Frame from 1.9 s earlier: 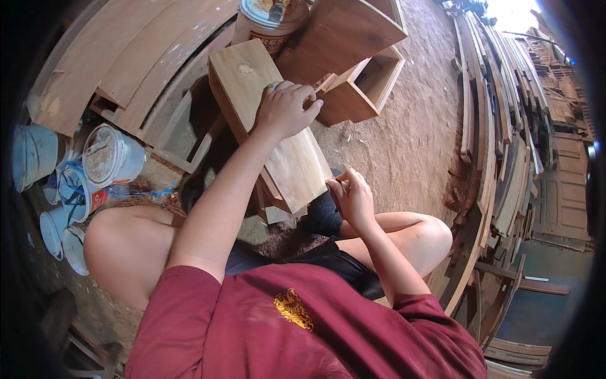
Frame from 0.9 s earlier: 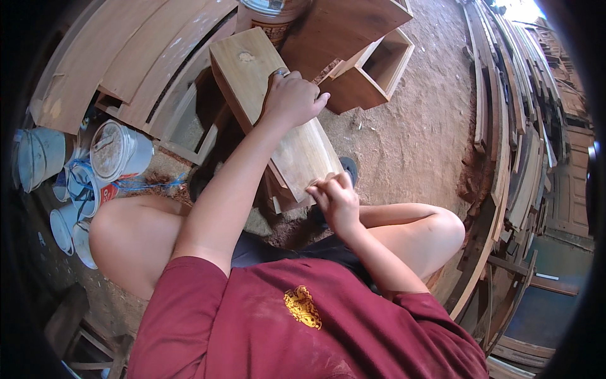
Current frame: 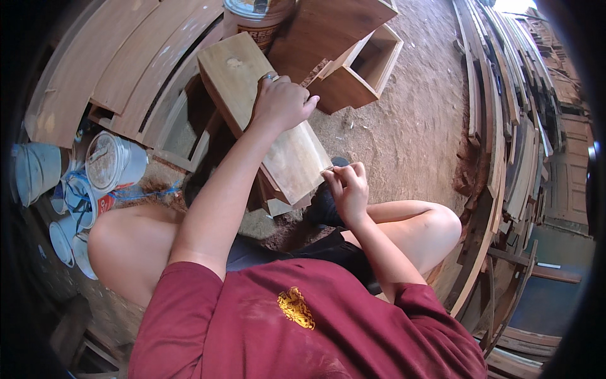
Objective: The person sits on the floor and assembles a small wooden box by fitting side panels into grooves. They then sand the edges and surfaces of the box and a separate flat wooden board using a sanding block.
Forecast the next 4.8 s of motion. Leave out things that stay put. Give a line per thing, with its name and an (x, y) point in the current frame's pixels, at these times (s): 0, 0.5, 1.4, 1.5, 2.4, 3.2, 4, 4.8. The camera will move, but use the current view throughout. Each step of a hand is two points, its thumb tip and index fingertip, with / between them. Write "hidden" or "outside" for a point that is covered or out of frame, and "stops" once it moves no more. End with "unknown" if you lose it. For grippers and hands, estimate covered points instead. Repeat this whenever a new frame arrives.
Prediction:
long open wooden box: (262, 120) (255, 121) (234, 130) (233, 131) (234, 129) (216, 138) (250, 141) (267, 134)
folded sandpaper block: (330, 171) (350, 146) (284, 191) (284, 193) (304, 174) (323, 182) (315, 174) (322, 171)
left hand: (313, 99)/(297, 106) (263, 78)/(233, 58) (180, 96)/(198, 98) (182, 96)/(199, 99) (189, 92)/(204, 97) (192, 130)/(191, 119) (218, 108)/(225, 112) (248, 82)/(245, 84)
right hand: (321, 177)/(331, 175) (353, 142)/(343, 149) (273, 201)/(284, 178) (274, 203)/(284, 179) (297, 175)/(299, 167) (323, 146)/(312, 161) (319, 139)/(300, 151) (328, 135)/(317, 148)

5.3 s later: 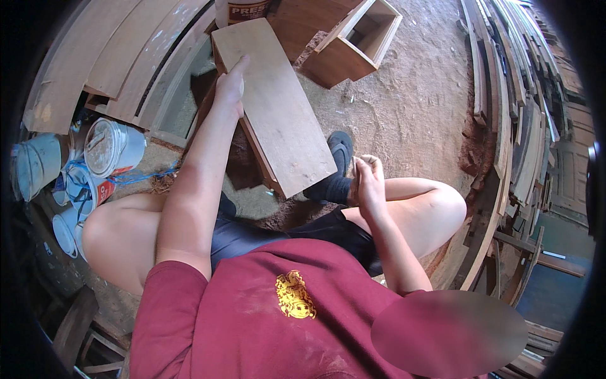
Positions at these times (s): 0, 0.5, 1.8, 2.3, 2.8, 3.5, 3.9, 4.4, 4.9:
long open wooden box: (273, 109) (251, 97) (249, 87) (247, 89) (249, 90) (246, 88) (243, 90) (247, 88) (247, 111)
folded sandpaper block: (356, 180) (354, 162) (336, 95) (332, 93) (328, 130) (326, 122) (333, 95) (357, 149) (371, 118)
left hand: (248, 56)/(249, 60) (196, 79)/(214, 68) (218, 76)/(212, 81) (218, 76)/(210, 80) (216, 75)/(210, 79) (221, 77)/(215, 82) (228, 72)/(216, 77) (222, 65)/(214, 69) (259, 63)/(261, 63)
right hand: (359, 158)/(360, 156) (360, 139)/(366, 134) (319, 82)/(350, 76) (321, 74)/(351, 71) (307, 124)/(343, 111) (311, 115)/(342, 104) (327, 75)/(353, 68) (352, 141)/(357, 123) (378, 104)/(365, 95)

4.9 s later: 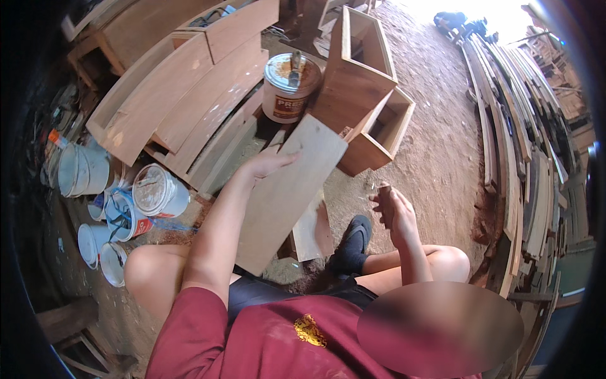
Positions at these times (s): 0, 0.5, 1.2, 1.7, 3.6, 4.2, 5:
long open wooden box: (287, 192) (292, 194) (285, 197) (285, 199) (291, 195) (279, 186) (274, 179)
folded sandpaper block: (385, 204) (369, 180) (347, 170) (340, 164) (357, 196) (363, 195) (290, 210)
left hand: (301, 154)/(301, 153) (315, 167)/(293, 173) (314, 167)/(292, 176) (319, 169)/(297, 175) (320, 167)/(294, 167) (296, 157)/(280, 152) (279, 142)/(286, 144)
right hand: (391, 192)/(381, 184) (364, 183)/(366, 171) (341, 163)/(342, 153) (325, 175)/(344, 147) (349, 209)/(353, 189) (355, 196)/(353, 194) (270, 221)/(291, 207)

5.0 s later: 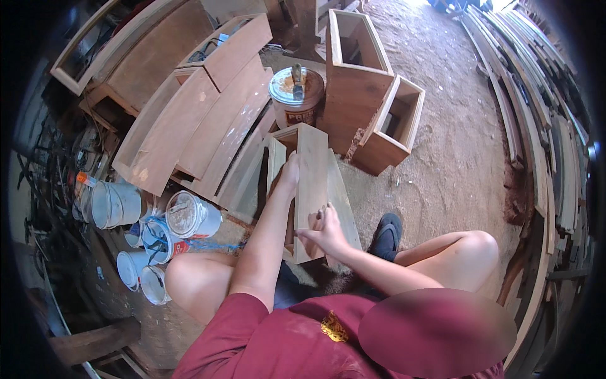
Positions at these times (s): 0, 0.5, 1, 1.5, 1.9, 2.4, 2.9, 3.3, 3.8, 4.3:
long open wooden box: (301, 189) (312, 189) (325, 193) (327, 195) (324, 199) (329, 194) (335, 195) stops
folded sandpaper block: (319, 217) (330, 203) (352, 187) (353, 190) (354, 192) (365, 185) (352, 190) (335, 215) (328, 217) (327, 218)
left hand: (301, 153)/(309, 154) (332, 159)/(329, 146) (345, 154)/(331, 147) (279, 144)/(275, 143) (288, 155)/(281, 149) (296, 148)/(276, 142) (304, 150)/(290, 151) stops
right hand: (300, 229)/(320, 214) (311, 212)/(333, 204) (342, 198)/(352, 188) (345, 203)/(354, 192) (345, 200)/(357, 189) (354, 185)/(366, 179) (348, 177)/(337, 179) (331, 191)/(329, 202) (321, 207)/(325, 212) (320, 210)/(329, 213)

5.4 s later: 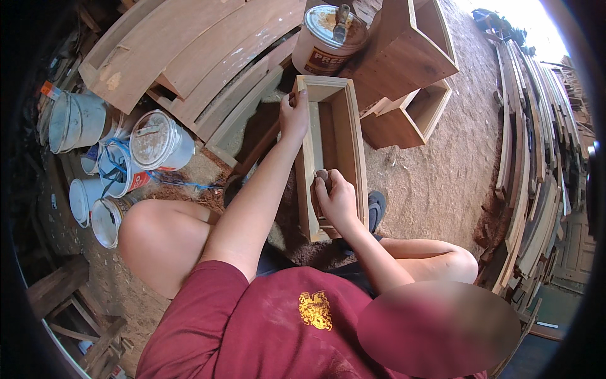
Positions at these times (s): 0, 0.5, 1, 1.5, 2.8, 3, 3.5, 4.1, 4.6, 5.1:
folded sandpaper block: (320, 188) (319, 192) (316, 148) (313, 93) (310, 92) (314, 115) (319, 219) (344, 209) (342, 193) (338, 188)
left hand: (304, 89)/(294, 94) (302, 90)/(293, 93) (293, 90)/(291, 88) (294, 90)/(295, 83) (291, 88)/(294, 81) (293, 88)/(294, 82) (314, 91)/(291, 87) (314, 93)/(293, 90) stops
right hand: (320, 179)/(327, 183) (318, 179)/(325, 185) (315, 141)/(319, 144) (310, 86)/(314, 91) (306, 87)/(312, 87) (310, 112)/(315, 112) (320, 207)/(329, 208) (339, 197)/(336, 199) (346, 189)/(342, 174) (333, 191)/(332, 198)

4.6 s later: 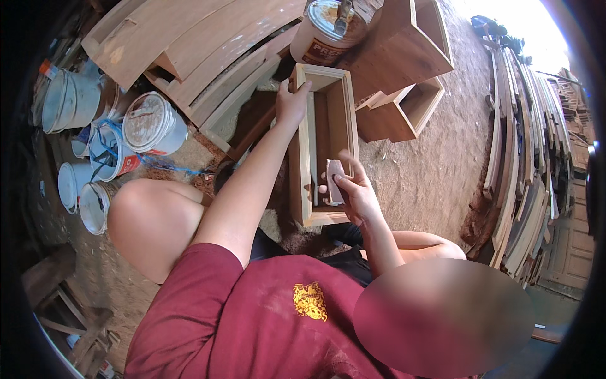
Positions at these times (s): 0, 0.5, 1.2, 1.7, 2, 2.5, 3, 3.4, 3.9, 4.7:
folded sandpaper block: (334, 181) (330, 175) (313, 174) (313, 179) (312, 178) (310, 178) (309, 155) (309, 139) (308, 119) (306, 87)
left hand: (311, 82)/(291, 80) (311, 83)/(290, 79) (310, 84)/(292, 80) (309, 84)/(290, 80) (308, 82)/(289, 79) (305, 81)/(288, 81) (296, 78)/(292, 79) stops
right hand: (339, 176)/(334, 161) (325, 178)/(324, 186) (309, 170)/(319, 174) (312, 167)/(317, 168) (309, 165)/(314, 168) (309, 165)/(313, 166) (308, 145)/(312, 147) (308, 129)/(311, 131) (306, 109)/(309, 111) (303, 79)/(308, 82)

